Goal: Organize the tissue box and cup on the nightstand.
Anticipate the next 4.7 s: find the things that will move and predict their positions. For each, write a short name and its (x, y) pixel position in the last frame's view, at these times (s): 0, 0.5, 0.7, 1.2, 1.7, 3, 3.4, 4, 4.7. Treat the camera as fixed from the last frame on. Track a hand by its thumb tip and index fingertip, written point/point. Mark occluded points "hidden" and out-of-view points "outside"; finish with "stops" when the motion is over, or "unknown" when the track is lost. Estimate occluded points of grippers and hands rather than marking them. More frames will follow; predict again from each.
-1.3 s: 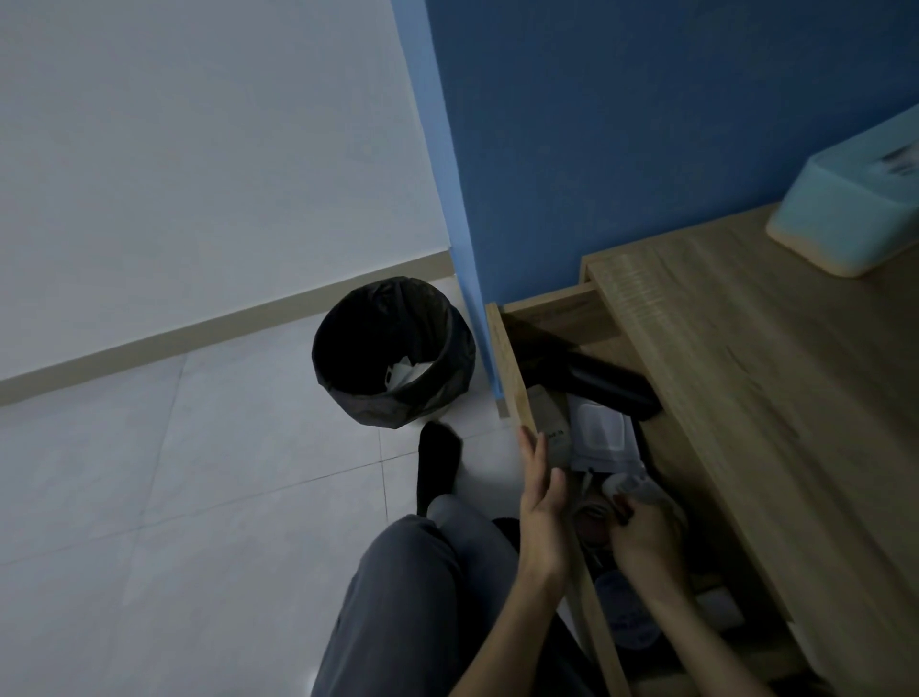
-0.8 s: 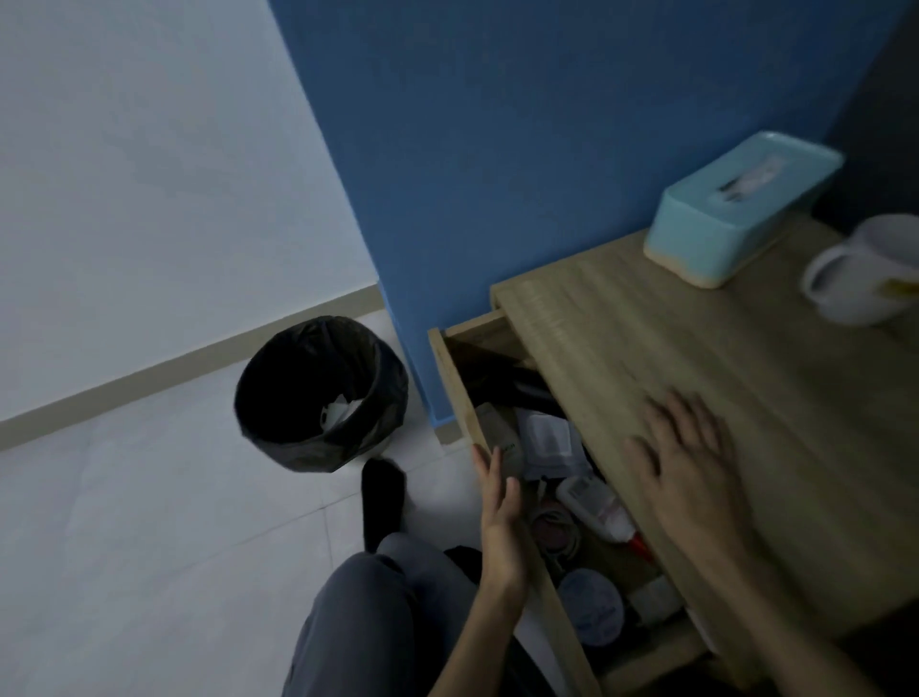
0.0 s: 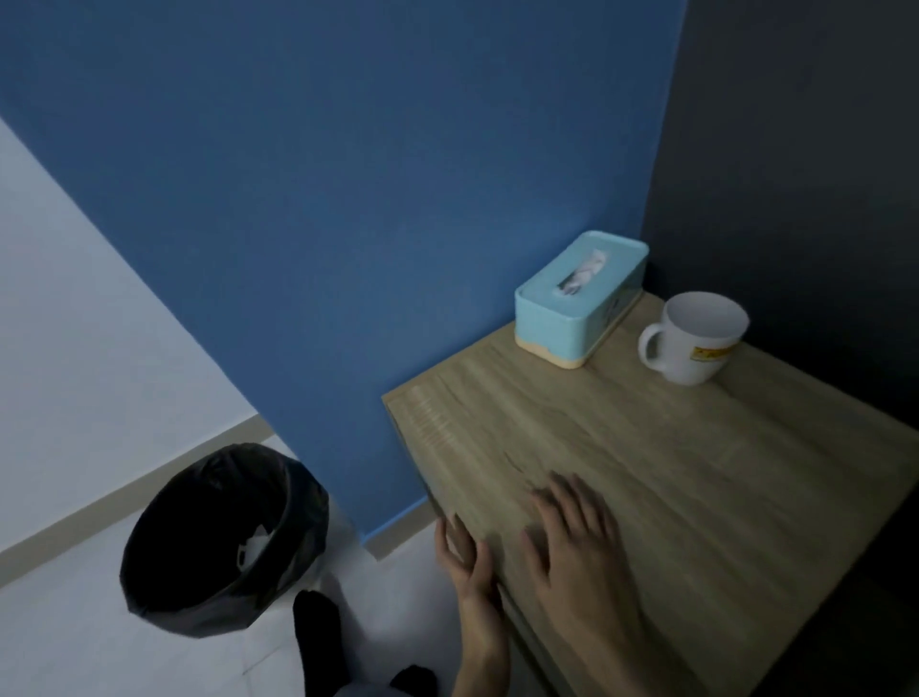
light blue tissue box: (580, 296) (580, 296) (578, 296) (616, 312) (610, 298) (629, 280) (631, 279) (640, 273) (640, 278)
white mug with yellow logo: (698, 338) (698, 338) (696, 337) (735, 342) (751, 348) (752, 328) stops
left hand: (514, 544)/(451, 512) (506, 436)/(459, 388) (542, 338)/(548, 281) (605, 336)/(645, 293) (640, 324)/(672, 275) (678, 301)/(700, 256) (679, 300)/(699, 257) (673, 327)/(684, 257) (619, 503)/(608, 461)
right hand: (529, 534)/(531, 502) (653, 375)/(728, 346) (657, 367)/(727, 341) (691, 369)/(768, 358) (706, 369)/(787, 364) (725, 352)/(778, 356) (730, 360)/(782, 357) (731, 380)/(787, 359) (670, 460)/(705, 437)

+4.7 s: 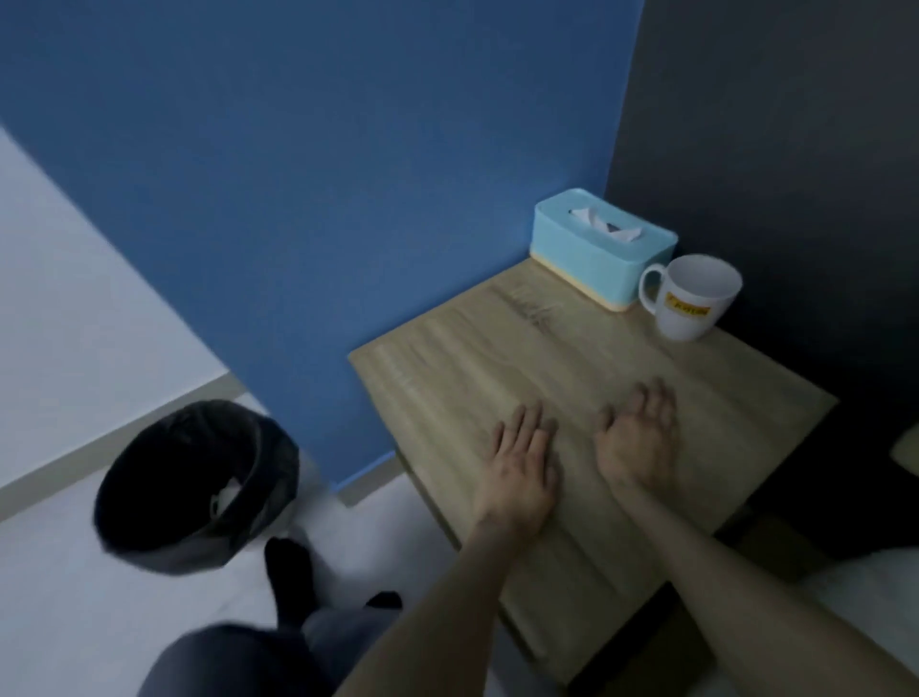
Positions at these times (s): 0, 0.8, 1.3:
left hand: (558, 452)/(553, 417) (552, 490)/(548, 457) (550, 493)/(553, 445)
right hand: (608, 416)/(640, 396) (563, 497)/(594, 464) (559, 494)/(593, 462)

